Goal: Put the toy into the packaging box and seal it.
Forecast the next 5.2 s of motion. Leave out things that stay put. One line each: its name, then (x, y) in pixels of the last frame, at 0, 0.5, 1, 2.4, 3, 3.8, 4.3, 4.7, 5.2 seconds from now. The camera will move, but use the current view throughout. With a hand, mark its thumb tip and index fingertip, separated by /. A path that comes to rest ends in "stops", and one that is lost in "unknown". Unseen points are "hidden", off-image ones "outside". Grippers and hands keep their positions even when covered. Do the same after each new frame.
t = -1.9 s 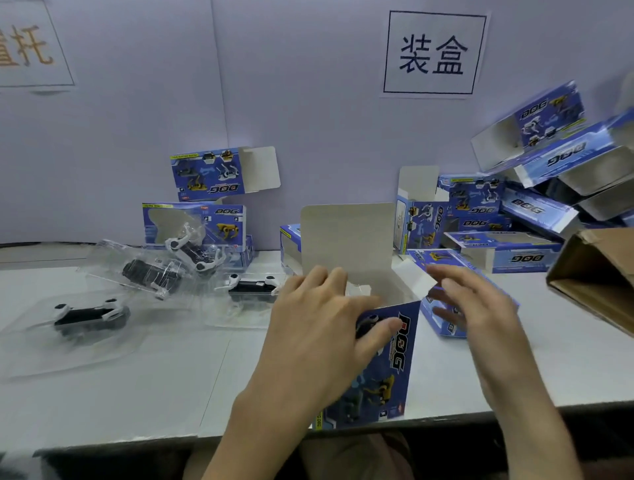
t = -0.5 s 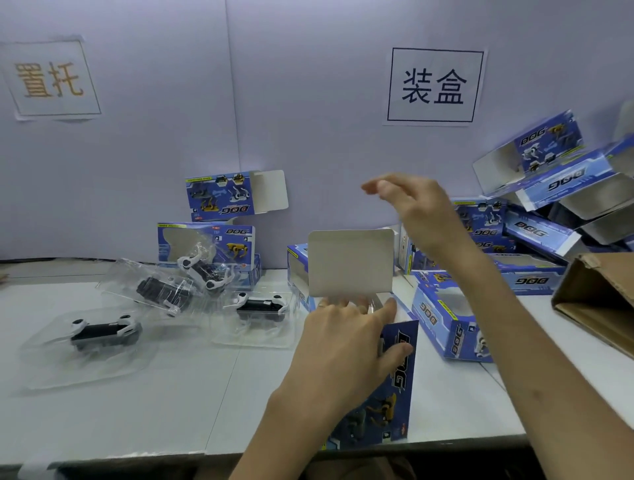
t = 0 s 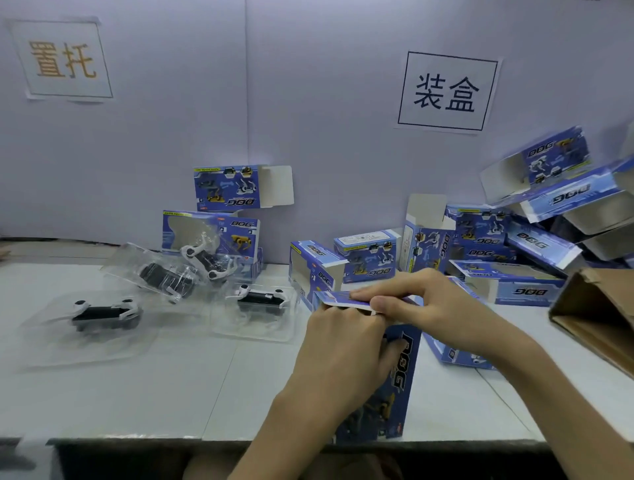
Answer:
blue DOG toy box: (371, 368) (373, 367) (369, 364) (370, 366) (364, 367) (360, 367) stops
left hand: (399, 342)/(398, 315) (375, 336)/(381, 327) (357, 351)/(360, 338) (376, 335)/(379, 317) (367, 325)/(376, 311) (338, 320)/(339, 304) (334, 311)/(338, 309) (330, 312)/(340, 302) (329, 307)/(331, 297)
right hand: (368, 300)/(350, 297) (373, 301)/(355, 288) (370, 315)/(350, 301) (406, 317)/(394, 308) (396, 330)/(402, 325) (396, 327)/(402, 328) (391, 317)/(384, 313) (397, 318)/(389, 306) (392, 307)/(389, 308)

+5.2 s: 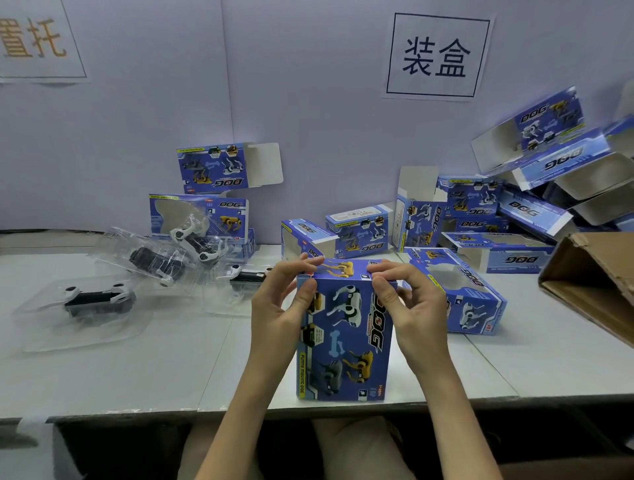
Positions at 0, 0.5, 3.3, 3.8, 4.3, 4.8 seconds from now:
blue DOG toy box: (458, 289) (458, 289) (348, 309) (357, 320) (346, 327) (306, 326)
left hand: (313, 279)/(314, 269) (332, 340)/(306, 282) (352, 352)/(304, 285) (320, 378)/(313, 300) (326, 376)/(309, 304) (328, 357)/(292, 286)
right hand: (375, 276)/(373, 277) (388, 299)/(387, 301) (427, 321)/(414, 318) (429, 294)/(417, 312) (409, 300)/(395, 309) (355, 316)/(355, 279)

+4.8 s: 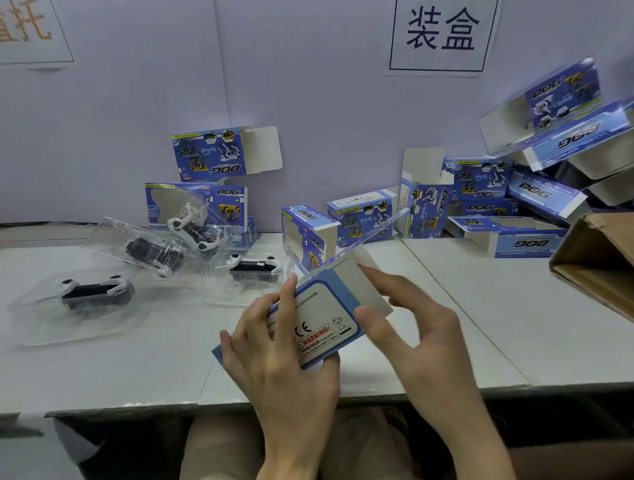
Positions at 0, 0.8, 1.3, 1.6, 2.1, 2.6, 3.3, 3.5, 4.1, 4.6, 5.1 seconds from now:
blue DOG toy box: (307, 317) (296, 305) (193, 301) (181, 302) (255, 291) (273, 300) (297, 312) (297, 317) (296, 328) (298, 327) (306, 324)
robot dog toy in clear tray: (253, 268) (253, 268) (253, 268) (258, 292) (322, 301) (352, 299) (421, 296) (431, 302) (401, 317) (407, 319) (386, 315)
left hand: (331, 348)/(291, 276) (323, 326)/(266, 277) (233, 325)/(140, 315) (223, 324)/(132, 318) (278, 327)/(205, 293) unknown
right hand: (358, 306)/(357, 267) (358, 308)/(359, 259) (267, 302)/(271, 263) (277, 306)/(288, 297) (340, 325)/(364, 304) unknown

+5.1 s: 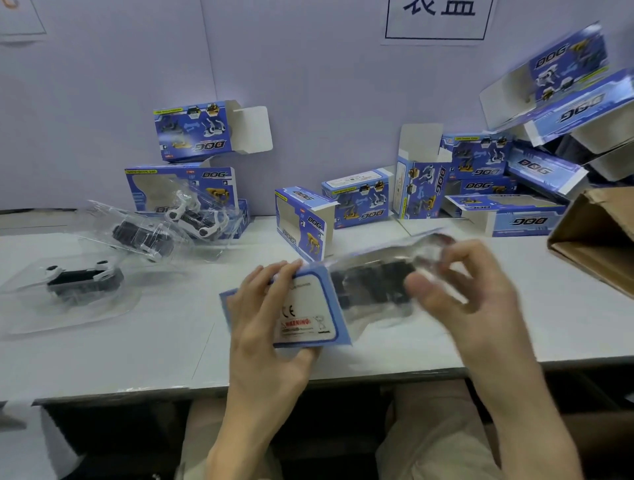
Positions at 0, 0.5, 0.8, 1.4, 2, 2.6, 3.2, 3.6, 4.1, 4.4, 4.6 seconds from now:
blue DOG toy box: (297, 305) (321, 299) (339, 305) (342, 306) (342, 307) (342, 305) (344, 305) (343, 303) (345, 303) stops
robot dog toy in clear tray: (374, 285) (310, 250) (330, 261) hidden hidden hidden hidden hidden hidden hidden hidden
left hand: (322, 335)/(297, 259) (328, 313)/(268, 267) (330, 323)/(282, 262) (325, 305)/(283, 247) (335, 288)/(319, 240) (379, 282)/(368, 217) (391, 279)/(370, 219) (390, 268)/(371, 233) (389, 272)/(375, 240) stops
right hand: (413, 285)/(432, 277) (465, 258)/(449, 232) (438, 187)/(411, 214) (304, 241)/(324, 262) (308, 242)/(306, 260) (382, 222)/(401, 202) (385, 228)/(374, 199) (391, 208)/(379, 180) (286, 131)/(307, 164) (280, 127)/(305, 166) (284, 129)/(320, 172)

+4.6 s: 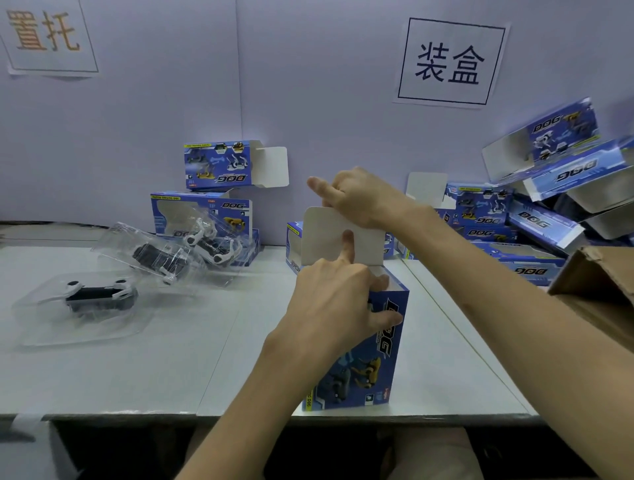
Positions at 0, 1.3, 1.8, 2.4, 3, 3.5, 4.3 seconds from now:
blue DOG toy box: (357, 338) (350, 307) stops
left hand: (402, 312)/(388, 281) (357, 281)/(367, 264) (359, 287)/(352, 295) (353, 288)/(357, 263) (362, 292)/(362, 269) (334, 272)/(334, 264) (336, 300)/(311, 255)
right hand: (309, 177)/(337, 215) (347, 248)/(331, 240) (346, 263)/(329, 253) (377, 262)/(371, 251) (376, 266)/(374, 267) (375, 276)/(375, 270) (368, 275)/(363, 267)

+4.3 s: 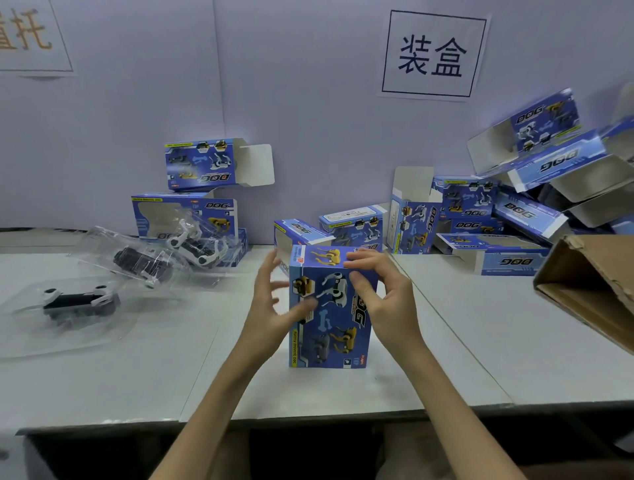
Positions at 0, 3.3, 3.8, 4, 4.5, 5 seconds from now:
blue DOG toy box: hidden (347, 197) (347, 197) (347, 197) (347, 197) (364, 264)
blue DOG toy box: hidden (551, 211) (521, 226) (509, 232) (478, 246) (478, 246)

